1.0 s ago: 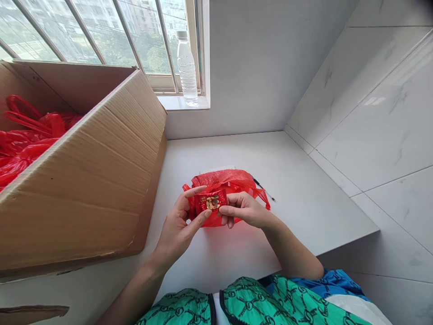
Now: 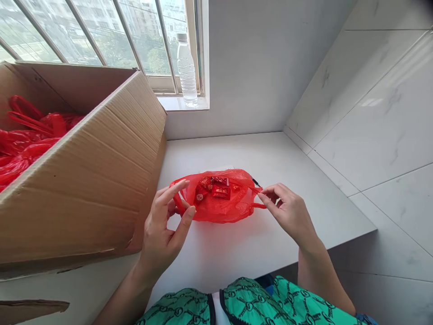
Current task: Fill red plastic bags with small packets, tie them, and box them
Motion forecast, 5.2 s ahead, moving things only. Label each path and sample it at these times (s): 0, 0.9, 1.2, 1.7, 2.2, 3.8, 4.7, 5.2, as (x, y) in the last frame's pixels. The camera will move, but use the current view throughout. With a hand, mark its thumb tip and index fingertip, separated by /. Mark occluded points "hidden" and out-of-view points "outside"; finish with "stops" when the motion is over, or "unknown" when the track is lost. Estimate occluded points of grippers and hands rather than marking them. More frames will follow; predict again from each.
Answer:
red plastic bag: (219, 197) (219, 194) (221, 193) (226, 189) (226, 189) (217, 191) (222, 197) (221, 187)
small red packet with yellow lettering: hidden hidden (219, 190) (214, 205) (214, 209) hidden hidden hidden
left hand: (192, 210)/(184, 184) (196, 211)/(190, 185) (199, 207)/(197, 184) (210, 209)/(209, 216) (211, 209)/(207, 222) (191, 206)/(182, 180) (168, 205)/(163, 182) (168, 133)/(163, 120)
right hand: (264, 195)/(266, 200) (232, 186)/(239, 193) (226, 191)/(225, 189) (219, 198)/(218, 205) (218, 200)/(222, 208) (212, 195)/(206, 191) (282, 179)/(282, 187) (274, 125)/(264, 113)

